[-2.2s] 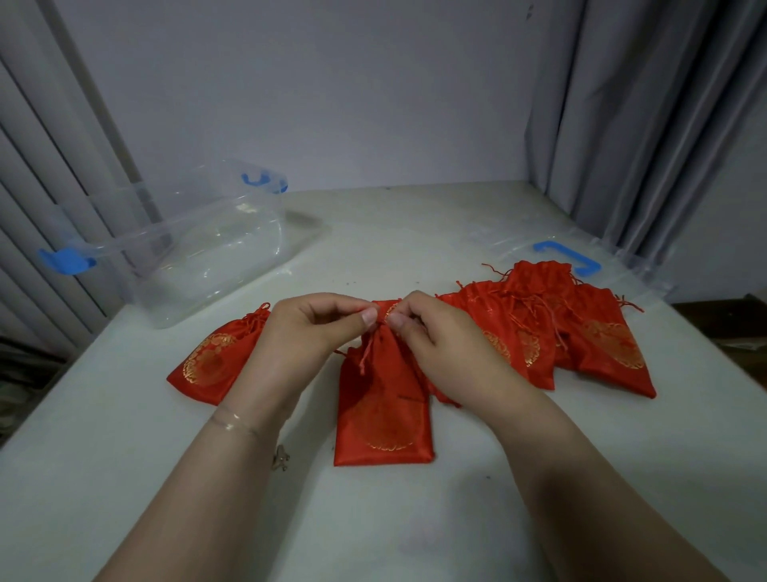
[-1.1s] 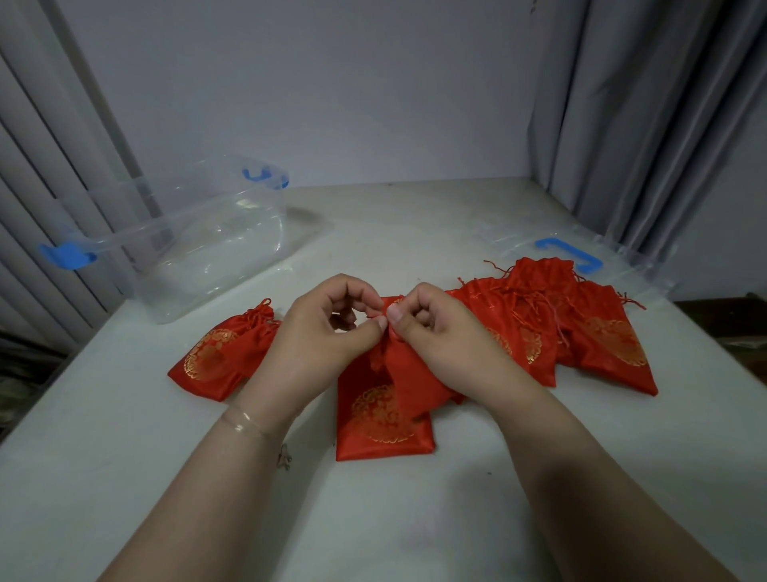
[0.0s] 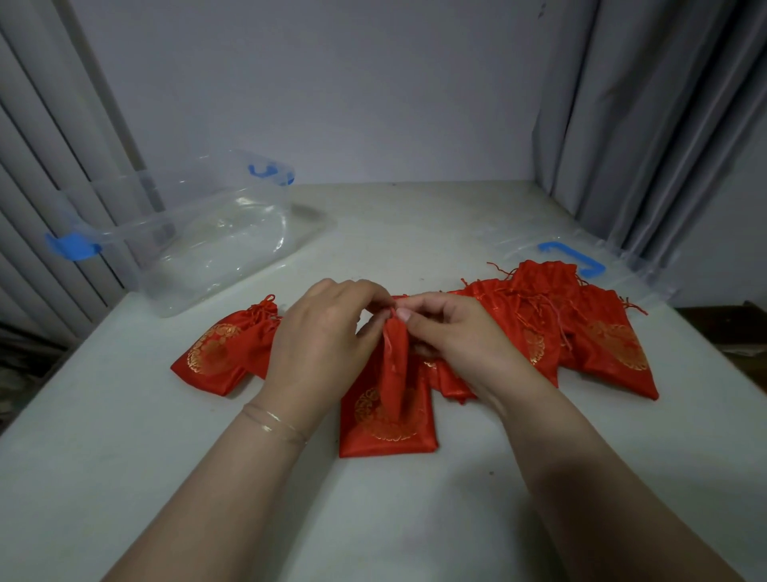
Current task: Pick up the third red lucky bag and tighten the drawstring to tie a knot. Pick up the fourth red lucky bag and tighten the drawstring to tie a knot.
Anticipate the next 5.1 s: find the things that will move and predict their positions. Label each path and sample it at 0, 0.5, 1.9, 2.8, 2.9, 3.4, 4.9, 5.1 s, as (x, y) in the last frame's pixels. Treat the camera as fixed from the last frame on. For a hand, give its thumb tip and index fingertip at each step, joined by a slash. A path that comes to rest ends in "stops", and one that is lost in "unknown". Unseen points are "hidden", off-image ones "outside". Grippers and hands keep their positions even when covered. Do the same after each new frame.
red drawstring lucky bag with gold emblem: (394, 366) (377, 370) hidden (251, 359) stops
red drawstring lucky bag with gold emblem: (386, 414) (386, 414) (390, 390) (384, 365) (384, 364) (395, 329) (379, 384) (381, 388)
left hand: (387, 309)/(388, 306) (385, 305)/(377, 314) (322, 306)/(334, 290) (356, 294)/(345, 322) (351, 291)/(342, 323) (327, 272)/(335, 303) (383, 325)/(393, 320) (384, 329)/(394, 325)
right hand: (395, 311)/(383, 308) (397, 320)/(397, 324) (398, 344)/(389, 302) (414, 299)/(411, 295) (415, 300)/(414, 293) (455, 263)/(467, 299) (401, 291)/(402, 290) (395, 310)/(392, 320)

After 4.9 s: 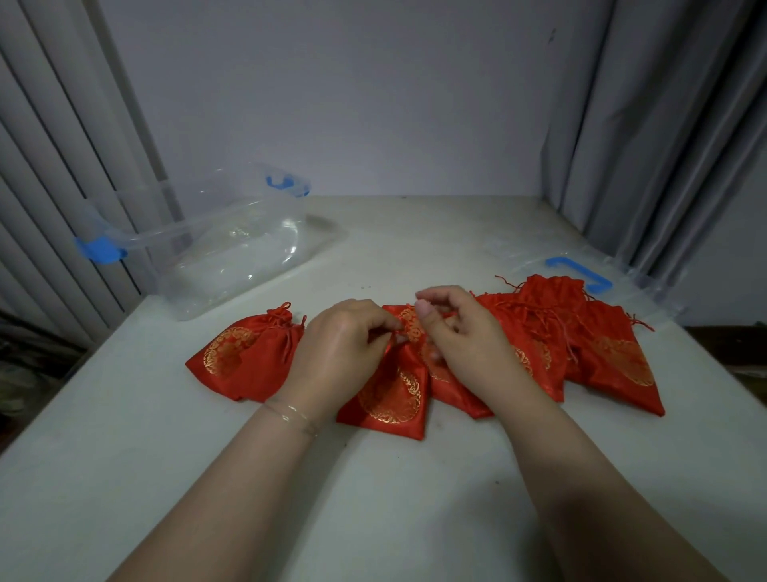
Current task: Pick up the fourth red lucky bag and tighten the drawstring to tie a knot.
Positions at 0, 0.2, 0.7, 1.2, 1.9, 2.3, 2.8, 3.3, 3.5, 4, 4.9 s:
red drawstring lucky bag with gold emblem: (389, 390) (391, 394) (409, 380) (411, 399) (384, 388) (397, 389) (414, 393) (378, 394) (363, 392) (368, 395) (392, 391)
left hand: (393, 333)/(403, 329) (394, 337)/(404, 334) (390, 321)/(388, 313) (391, 346)/(392, 337) (414, 327)/(418, 319) (404, 315)/(402, 319) (420, 332)/(411, 343) (409, 327)/(398, 321) (401, 334)/(396, 319) (402, 332)/(401, 330) (396, 329)/(395, 324)
right hand: (412, 301)/(413, 300) (405, 320)/(403, 329) (424, 311)/(429, 334) (418, 324)/(424, 343) (418, 335)/(402, 331) (431, 317)/(426, 323) (428, 321)/(426, 327) (416, 319)/(411, 319) (404, 323)/(400, 327) (394, 326)/(397, 293) (409, 317)/(409, 304)

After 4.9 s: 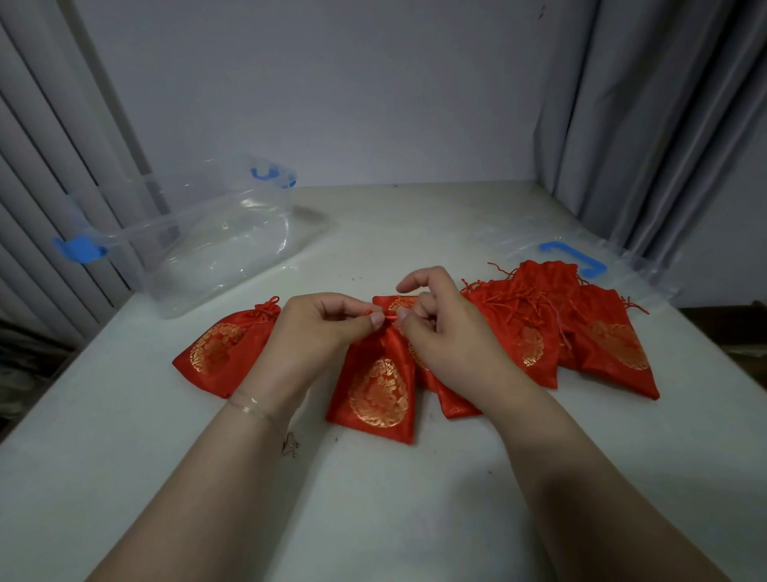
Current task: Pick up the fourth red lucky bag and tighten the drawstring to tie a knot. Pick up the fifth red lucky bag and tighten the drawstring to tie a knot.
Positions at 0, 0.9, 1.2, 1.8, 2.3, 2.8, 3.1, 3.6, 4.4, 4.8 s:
red drawstring lucky bag with gold emblem: (378, 384) (360, 376) (362, 378) (370, 346) (384, 341) (314, 353) (288, 361) (294, 389) stops
red drawstring lucky bag with gold emblem: (458, 398) (458, 398) (458, 398) (458, 398) (458, 398) (458, 398) (465, 379) (451, 365) (371, 351) (412, 336)
left hand: (384, 320)/(384, 315) (385, 328)/(372, 316) (379, 316)/(388, 308) (384, 311)/(391, 305) (386, 312)/(381, 315) (325, 293)/(316, 297) (277, 327)/(274, 303) (401, 315)/(380, 343) (348, 277)/(371, 283) (323, 278)/(348, 273)
right hand: (397, 307)/(397, 294) (396, 321)/(394, 327) (390, 316)/(396, 325) (397, 311)/(385, 301) (412, 309)/(416, 314) (429, 296)/(425, 274) (450, 321)/(451, 290) (422, 304)/(422, 296) (405, 301)/(422, 327) (459, 262)/(463, 297)

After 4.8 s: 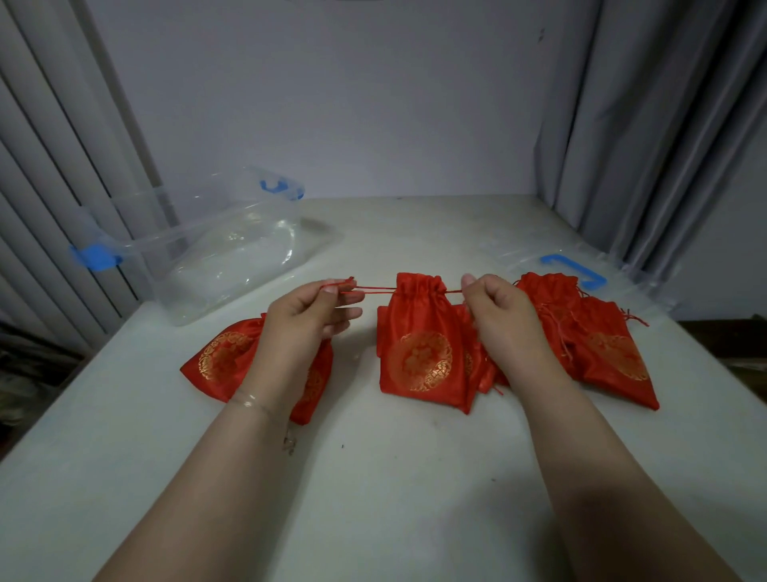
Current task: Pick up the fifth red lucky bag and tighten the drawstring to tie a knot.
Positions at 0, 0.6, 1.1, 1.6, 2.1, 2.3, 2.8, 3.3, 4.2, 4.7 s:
red drawstring lucky bag with gold emblem: (422, 343) (411, 348) (415, 349) (396, 344) (392, 391) (476, 389) (409, 445) (422, 438) (421, 398) (406, 392)
left hand: (331, 287)/(355, 283) (357, 292)/(384, 301) (306, 277)/(332, 293) (297, 280)/(309, 301) (325, 267)/(368, 292) (357, 280)/(400, 309) (410, 365)/(412, 355) (417, 356)/(411, 365) (403, 329)/(408, 328) (400, 320)/(409, 317)
right hand: (462, 273)/(466, 308) (439, 281)/(443, 313) (478, 273)/(466, 297) (505, 271)/(520, 292) (407, 321)/(406, 330) (410, 350)/(402, 360) (438, 290)/(418, 298) (429, 280)/(386, 288) (400, 332)/(393, 327) (400, 322)/(409, 318)

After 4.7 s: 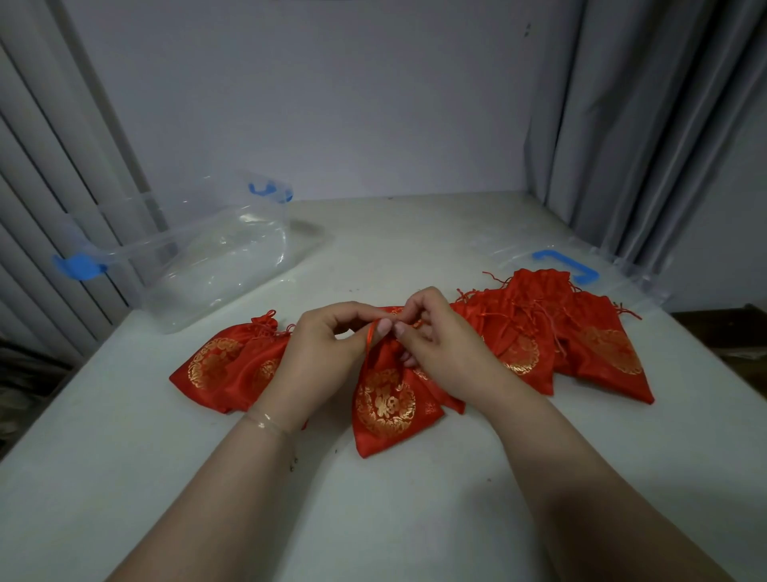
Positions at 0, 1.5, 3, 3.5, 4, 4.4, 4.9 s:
red drawstring lucky bag with gold emblem: (392, 396) (394, 385) (372, 406) (388, 390) (365, 389) (368, 390) (371, 391)
left hand: (390, 322)/(399, 318) (362, 334)/(362, 325) (386, 324)/(389, 326) (379, 325)/(384, 329) (384, 318)/(381, 318) (386, 322)/(381, 325) (385, 324)/(380, 328)
right hand: (391, 323)/(400, 319) (417, 331)/(436, 341) (403, 332)/(397, 334) (415, 317)/(417, 323) (401, 319)/(405, 325) (408, 315)/(410, 310) (406, 313)/(407, 313)

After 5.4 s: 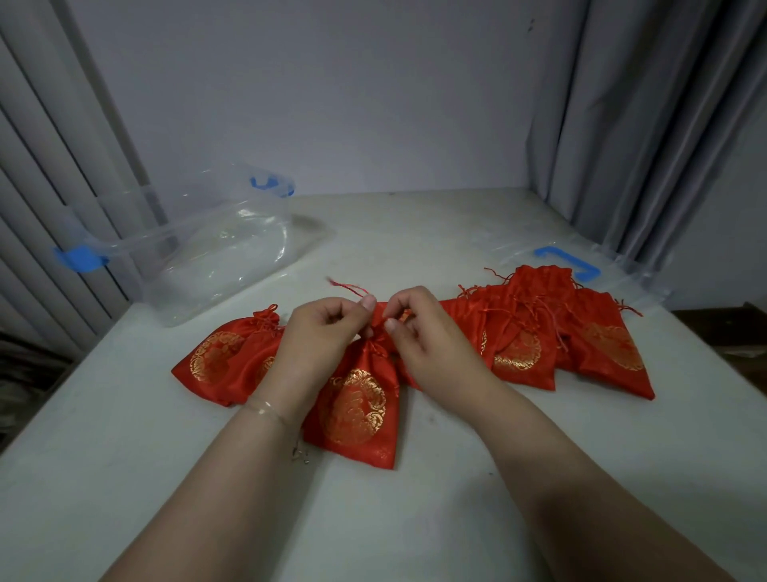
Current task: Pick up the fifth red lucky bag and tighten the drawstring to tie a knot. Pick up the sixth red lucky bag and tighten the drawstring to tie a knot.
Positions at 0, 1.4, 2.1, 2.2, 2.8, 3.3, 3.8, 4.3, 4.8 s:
red drawstring lucky bag with gold emblem: (357, 403) (381, 404) (357, 379) (359, 380) (370, 369) (380, 387) (364, 389) (306, 343) (288, 333)
red drawstring lucky bag with gold emblem: (432, 372) (432, 372) (432, 372) (432, 372) (432, 372) (432, 372) (432, 372) (430, 367) (418, 384)
left hand: (375, 295)/(375, 330) (387, 338)/(382, 327) (374, 312)/(385, 308) (377, 313)/(387, 307) (373, 312)/(370, 312) (386, 318)/(387, 323) (377, 315)/(375, 323) (298, 319)/(269, 299) (401, 348)/(372, 347)
right hand: (388, 318)/(386, 315) (402, 312)/(386, 304) (391, 313)/(381, 301) (390, 319)/(379, 305) (399, 317)/(403, 316) (403, 313)/(402, 312) (406, 311)/(405, 301) (411, 338)/(419, 315) (402, 338)/(386, 338)

